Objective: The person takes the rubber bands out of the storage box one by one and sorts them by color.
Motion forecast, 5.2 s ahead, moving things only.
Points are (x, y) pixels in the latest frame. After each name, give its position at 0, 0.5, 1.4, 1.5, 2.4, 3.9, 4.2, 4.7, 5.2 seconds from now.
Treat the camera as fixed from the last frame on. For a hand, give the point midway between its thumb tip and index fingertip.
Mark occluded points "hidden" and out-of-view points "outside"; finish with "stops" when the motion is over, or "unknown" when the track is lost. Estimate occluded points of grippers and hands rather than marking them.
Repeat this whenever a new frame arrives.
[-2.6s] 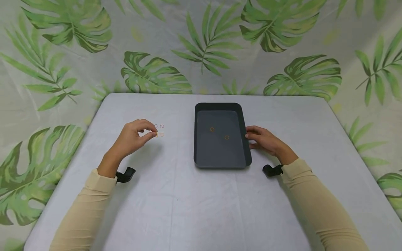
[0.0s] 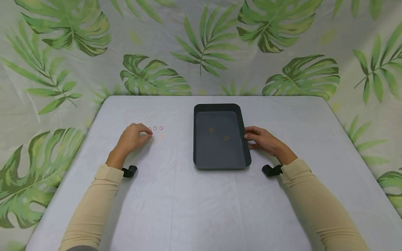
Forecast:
orange rubber band: (226, 138) (226, 138) (226, 138) (226, 138) hidden (227, 138) (228, 135) (210, 130) (181, 139)
left hand: (154, 135) (157, 138) (213, 126) (217, 128) (230, 136) (230, 138) (231, 134) (212, 131) (183, 141)

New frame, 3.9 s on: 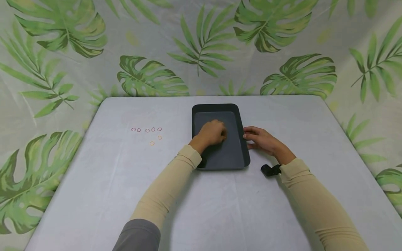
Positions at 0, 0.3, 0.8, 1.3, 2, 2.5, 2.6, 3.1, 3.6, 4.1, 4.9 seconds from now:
orange rubber band: (225, 138) (226, 135) (208, 130) (179, 140) (159, 137) (149, 138) (149, 137) (145, 136) (146, 139) stops
left hand: (228, 138) (229, 134) (210, 131) (181, 142) (160, 139) (151, 139) stops

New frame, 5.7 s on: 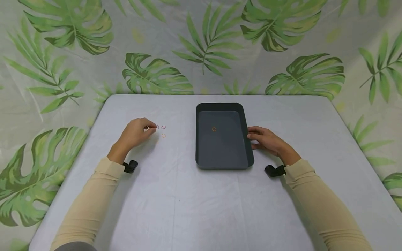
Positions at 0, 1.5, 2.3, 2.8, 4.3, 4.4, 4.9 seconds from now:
orange rubber band: (214, 129) (214, 129) (214, 129) (214, 129) (192, 126) (188, 127) (167, 132)
left hand: (160, 128) (219, 128) (218, 128) (217, 129) (192, 127) (188, 128) (167, 133)

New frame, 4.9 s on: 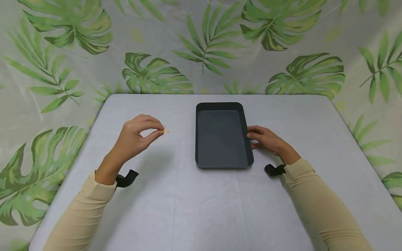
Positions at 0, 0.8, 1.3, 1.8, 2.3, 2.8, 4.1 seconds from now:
orange rubber band: (166, 132) (140, 134) stops
left hand: (167, 133) (142, 135) (142, 136) (143, 135) (143, 135) (143, 136) (186, 133)

